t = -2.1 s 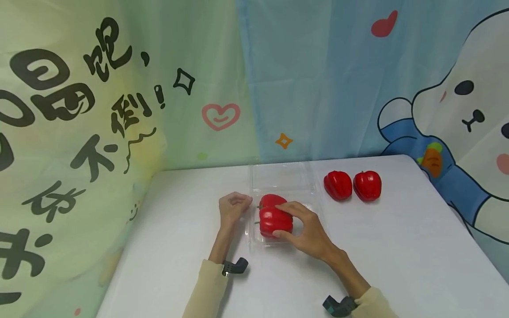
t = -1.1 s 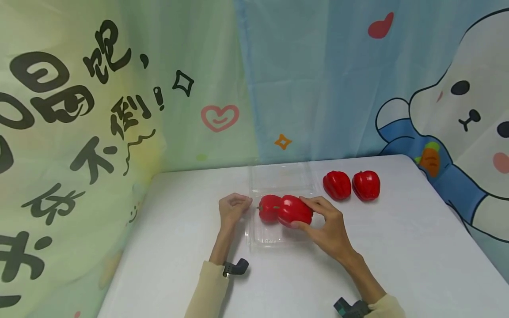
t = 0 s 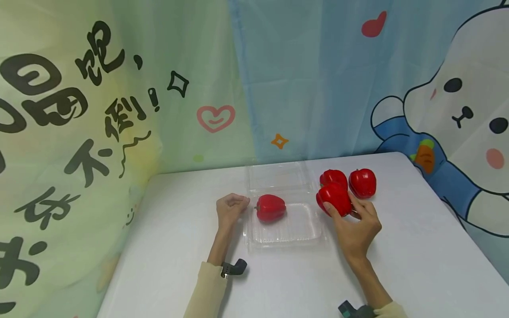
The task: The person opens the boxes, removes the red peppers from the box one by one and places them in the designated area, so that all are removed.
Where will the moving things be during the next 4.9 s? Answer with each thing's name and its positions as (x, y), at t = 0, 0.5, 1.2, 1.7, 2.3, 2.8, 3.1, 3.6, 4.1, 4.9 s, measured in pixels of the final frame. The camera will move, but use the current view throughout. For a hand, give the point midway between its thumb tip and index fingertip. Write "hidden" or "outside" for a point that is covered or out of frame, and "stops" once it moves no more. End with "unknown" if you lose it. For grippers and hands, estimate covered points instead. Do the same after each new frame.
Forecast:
red bell pepper: (334, 201) (340, 205) (347, 212) stops
right hand: (344, 195) (349, 200) (355, 207) (355, 209) (353, 213) (353, 214) (352, 214) (354, 211) (334, 199) (294, 203)

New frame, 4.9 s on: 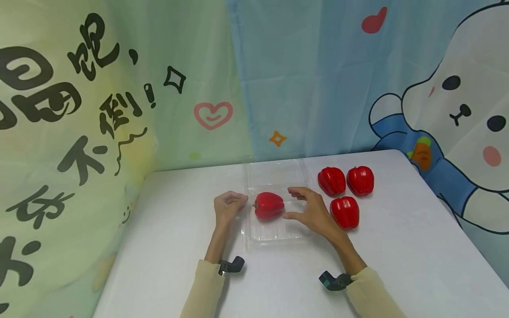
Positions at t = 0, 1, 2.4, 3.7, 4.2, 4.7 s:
right hand: (292, 201) (280, 201) (275, 205) stops

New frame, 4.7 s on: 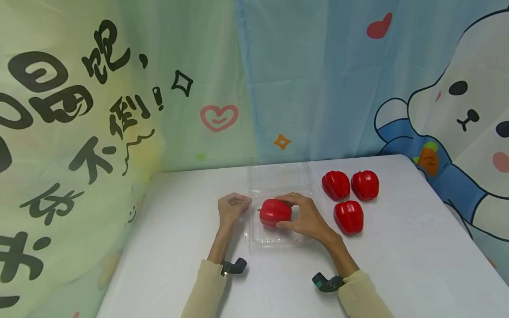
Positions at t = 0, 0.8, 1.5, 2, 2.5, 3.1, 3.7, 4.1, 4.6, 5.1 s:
red bell pepper: (275, 213) (278, 212) (283, 212) (287, 212) (287, 214) (291, 211) (299, 208) (308, 202) (320, 200) (334, 198)
right hand: (281, 210) (284, 210) (290, 209) (293, 209) (294, 211) (298, 209) (306, 206) (316, 202) (328, 201) (344, 196)

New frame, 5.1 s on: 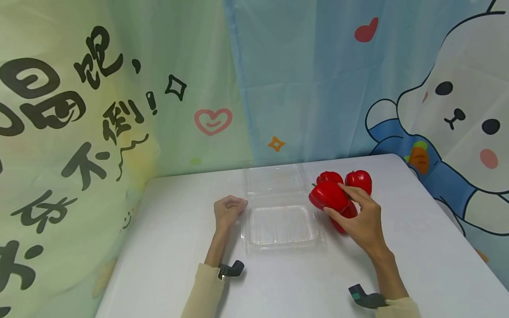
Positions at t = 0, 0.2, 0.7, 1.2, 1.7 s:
red bell pepper: (328, 198) (336, 195) (354, 194) (377, 205) (378, 215)
right hand: (337, 195) (344, 194) (362, 192) (386, 201) (387, 213)

